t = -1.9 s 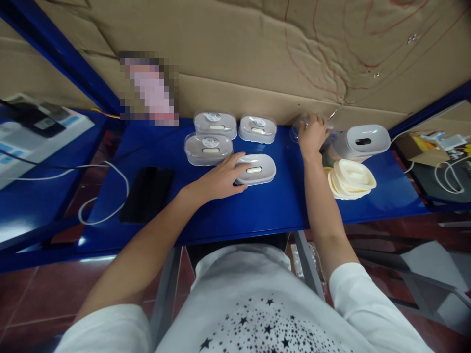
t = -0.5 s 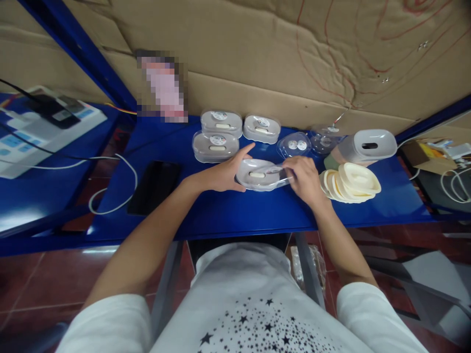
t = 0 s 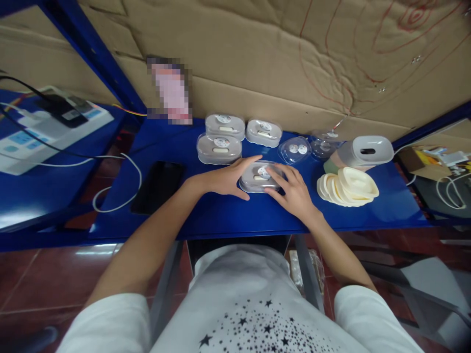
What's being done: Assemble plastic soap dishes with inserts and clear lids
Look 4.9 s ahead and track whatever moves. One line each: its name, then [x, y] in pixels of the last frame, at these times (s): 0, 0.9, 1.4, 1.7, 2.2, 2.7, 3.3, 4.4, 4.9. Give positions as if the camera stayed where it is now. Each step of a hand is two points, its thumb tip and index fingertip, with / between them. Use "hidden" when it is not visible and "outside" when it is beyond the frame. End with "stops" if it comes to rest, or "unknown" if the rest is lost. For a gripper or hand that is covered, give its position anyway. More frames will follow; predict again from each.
grey soap dish: [259, 178] [260, 162] [256, 153] stops
clear plastic lid: [260, 176] [259, 159] [256, 150] stops
cream plastic insert: [358, 183] [358, 183] [358, 183] [358, 183] [363, 178] [274, 177] [264, 182] hidden hidden
grey soap dish: [372, 150] [372, 150] [372, 150] [372, 150] [372, 150] [372, 150] [374, 151] [260, 183] [259, 183]
left hand: [251, 199]/[261, 156] [255, 171]/[263, 160] [254, 169]/[263, 151] [259, 171]/[268, 159] [266, 179]/[275, 170] [262, 217]/[272, 189] [254, 196]/[261, 185] [255, 201]/[264, 170] [253, 201]/[261, 167]
right hand: [267, 191]/[265, 170] [265, 176]/[264, 152] [282, 167]/[287, 152] [298, 168]/[301, 151] [344, 185]/[346, 184] [267, 195]/[264, 191] [347, 159]/[361, 148] [252, 201]/[245, 185] [304, 169]/[292, 146]

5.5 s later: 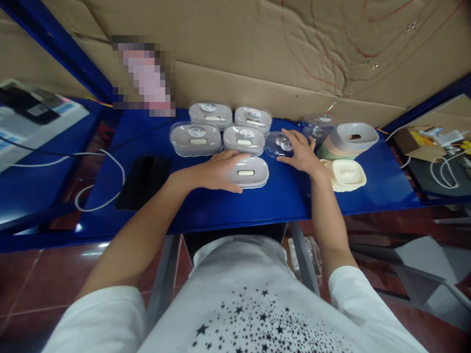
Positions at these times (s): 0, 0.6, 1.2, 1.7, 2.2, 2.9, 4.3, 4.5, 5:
grey soap dish: [248, 173] [246, 171] [246, 170] [243, 171] [244, 172] [236, 112] [224, 105] stops
clear plastic lid: [280, 144] [256, 163] [247, 167] [244, 168] [244, 169] [237, 108] [225, 101] stops
grey soap dish: [356, 136] [356, 136] [356, 136] [356, 136] [356, 136] [356, 136] [355, 136] [365, 125] [266, 176]
left hand: [242, 192]/[251, 156] [241, 191]/[247, 151] [241, 190]/[251, 150] [242, 191]/[251, 152] [240, 188]/[251, 153] [225, 135]/[209, 94] [255, 176]/[261, 173] stops
right hand: [275, 159]/[281, 131] [257, 174]/[254, 152] [247, 186]/[238, 162] [244, 186]/[235, 162] [242, 190]/[231, 170] [238, 135]/[238, 101] [342, 147]/[344, 134] [346, 139]/[352, 127] [258, 198]/[253, 178]

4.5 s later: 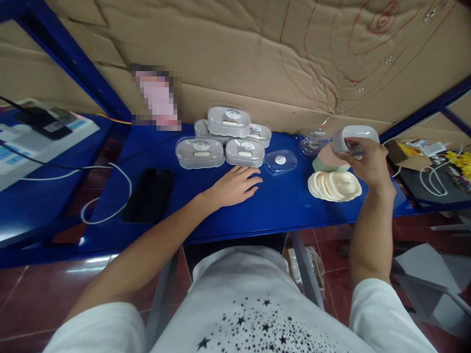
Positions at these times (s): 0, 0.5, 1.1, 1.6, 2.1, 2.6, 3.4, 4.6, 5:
grey soap dish: [356, 140] [269, 187] [265, 182] [263, 160] [266, 175] [264, 185] [241, 181] [253, 186] [255, 188]
cream plastic insert: [344, 184] [344, 184] [344, 185] [320, 182] [265, 196] hidden hidden hidden hidden
clear plastic lid: [280, 162] [280, 162] [280, 162] [280, 162] [280, 162] [280, 162] [275, 169] [253, 184] [255, 185]
left hand: [257, 187]/[262, 183] [256, 185]/[263, 183] [259, 200]/[258, 189] [255, 181]/[254, 169] [262, 197]/[261, 184] [257, 201]/[265, 180] [230, 199]/[245, 169] [243, 202]/[259, 169] [248, 204]/[262, 169]
right hand: [341, 152]/[345, 141] [260, 208]/[256, 189] [334, 194]/[333, 188] [303, 199]/[306, 197] [281, 198]/[278, 187] [277, 197]/[272, 180] [276, 180]/[278, 163] [264, 202]/[255, 180] [269, 201]/[252, 190]

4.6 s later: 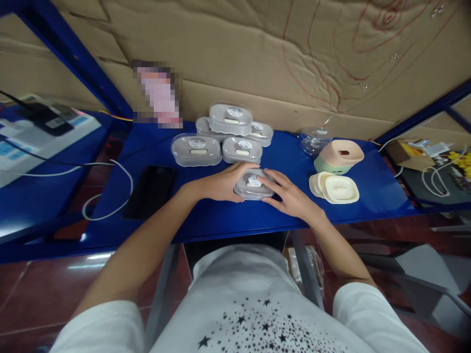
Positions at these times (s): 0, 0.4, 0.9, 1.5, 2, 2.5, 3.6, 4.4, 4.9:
grey soap dish: [255, 184] [256, 186] [259, 186] [288, 144] [288, 139] stops
clear plastic lid: [255, 182] [256, 183] [259, 183] [289, 141] [289, 136] stops
cream plastic insert: [341, 188] [341, 188] [341, 188] [341, 188] [331, 184] [317, 173] [255, 181] hidden hidden
peach soap dish: [342, 153] [342, 153] [342, 153] [342, 153] [342, 153] [342, 153] [329, 149] [260, 181] [255, 181]
left hand: [243, 200]/[260, 167] [249, 202]/[264, 168] [251, 202]/[265, 168] [252, 193]/[264, 170] [253, 189]/[264, 175] [260, 198]/[270, 168] [253, 199]/[259, 168] [249, 199]/[261, 174] [248, 199]/[258, 168]
right hand: [264, 200]/[256, 178] [270, 200]/[253, 188] [270, 200]/[259, 185] [295, 156]/[287, 138] [324, 184]/[330, 175] [300, 186]/[303, 183] [312, 167]/[312, 156] [254, 201]/[236, 194] [323, 137]/[321, 126]

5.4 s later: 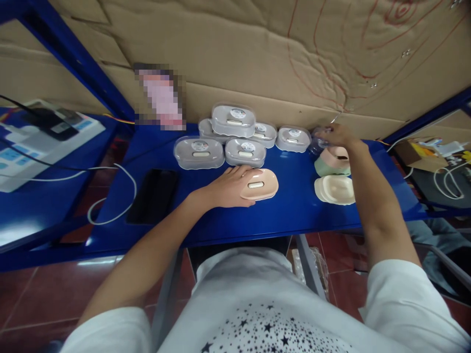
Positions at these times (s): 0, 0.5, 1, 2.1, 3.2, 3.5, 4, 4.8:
peach soap dish: [259, 184] [260, 183] [260, 192] [257, 193] [259, 198] [276, 187] [281, 161] [284, 161]
clear plastic lid: [322, 134] [329, 123] [264, 180] [255, 190] [258, 196] [276, 185] [282, 158] [285, 158]
cream plastic insert: [339, 189] [339, 189] [339, 189] [339, 189] [339, 189] [339, 189] [339, 189] [316, 186]
left hand: [252, 203]/[261, 174] [254, 202]/[262, 172] [249, 211]/[262, 165] [247, 209]/[263, 170] [246, 209]/[267, 180] [255, 207]/[269, 171] [256, 195]/[267, 179] [259, 196]/[268, 172]
right hand: [315, 133]/[329, 129] [343, 103]/[351, 110] [275, 174]/[270, 163] [265, 207]/[254, 189] [265, 215]/[259, 196] [287, 202]/[283, 183] [292, 176]/[292, 154] [301, 199]/[302, 195]

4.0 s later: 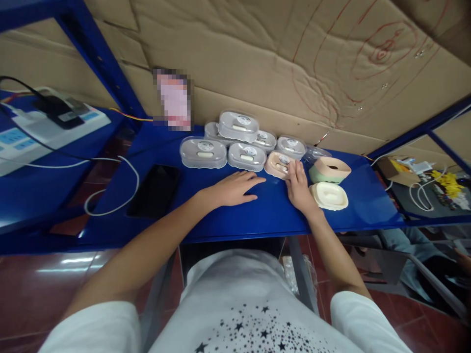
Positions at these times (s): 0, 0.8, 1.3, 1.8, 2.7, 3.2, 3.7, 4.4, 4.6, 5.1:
cream plastic insert: [331, 195] [311, 189] [263, 184] [260, 187] hidden hidden hidden hidden hidden hidden
peach soap dish: [332, 168] [332, 168] [332, 168] [316, 165] [263, 182] [259, 189] [260, 186] [260, 186] [259, 186] [253, 185]
clear plastic lid: hidden hidden hidden hidden [317, 156] [317, 156] [316, 154] [309, 158] [262, 182] [255, 182]
left hand: [255, 196]/[265, 182] [258, 197]/[267, 175] [257, 202]/[261, 187] [248, 200]/[263, 175] [255, 198]/[260, 173] [252, 204]/[261, 175] [251, 204]/[261, 172] [252, 205]/[259, 166] [251, 206]/[257, 165] [247, 205]/[257, 158]
right hand: [288, 180]/[289, 161] [296, 201]/[298, 197] [303, 185]/[298, 173] [313, 181]/[309, 175] [257, 197]/[246, 189] [267, 200]/[254, 189] [314, 154]/[315, 146] [304, 168]/[313, 148] [265, 197]/[266, 177] [256, 198]/[254, 178]

